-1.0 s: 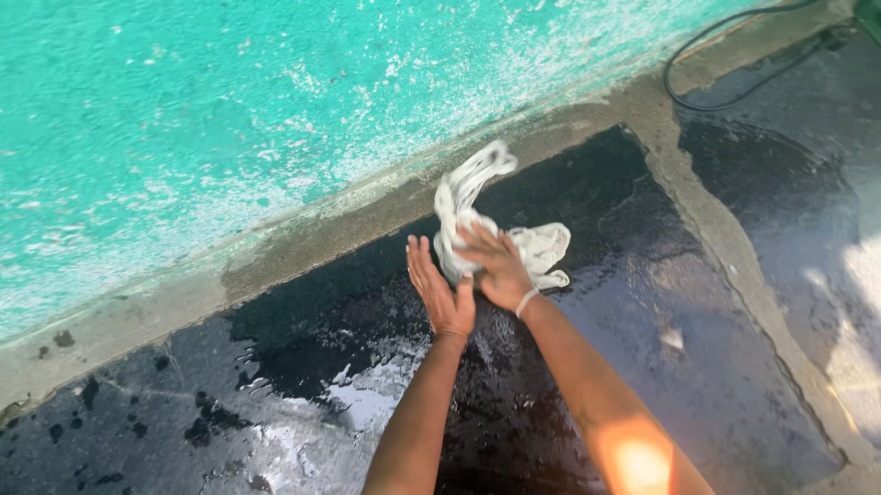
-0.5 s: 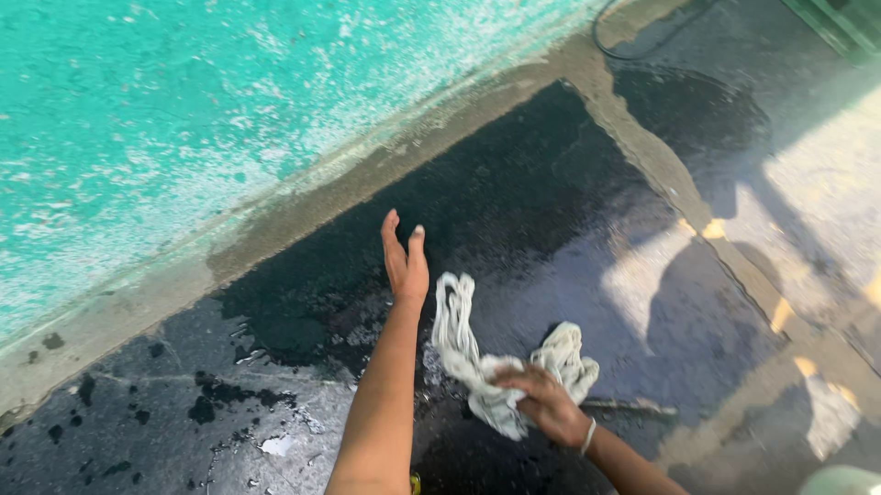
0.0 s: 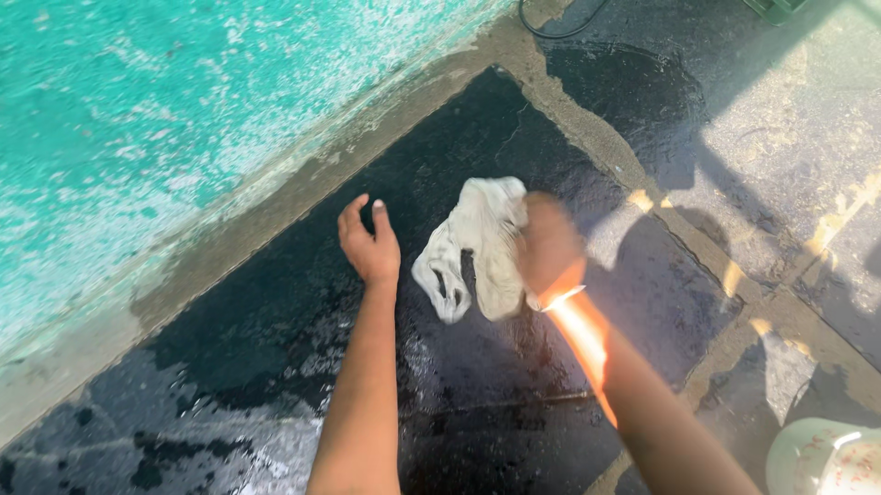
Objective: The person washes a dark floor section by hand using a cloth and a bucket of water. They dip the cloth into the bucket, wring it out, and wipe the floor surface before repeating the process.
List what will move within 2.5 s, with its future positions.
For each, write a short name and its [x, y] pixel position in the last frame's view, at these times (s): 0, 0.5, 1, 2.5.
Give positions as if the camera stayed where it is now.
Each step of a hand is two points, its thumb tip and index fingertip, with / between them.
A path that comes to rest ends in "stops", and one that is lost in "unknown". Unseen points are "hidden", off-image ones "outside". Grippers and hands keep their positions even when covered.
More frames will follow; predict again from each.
white cleaning cloth: [479, 245] [543, 167] [809, 234] [632, 221]
left hand: [379, 203]/[368, 197] [451, 187]/[434, 175] [490, 204]/[452, 181] [503, 218]/[474, 188]
right hand: [508, 237]/[516, 204] [560, 179]/[561, 151] [830, 263]/[857, 250] [584, 230]/[598, 198]

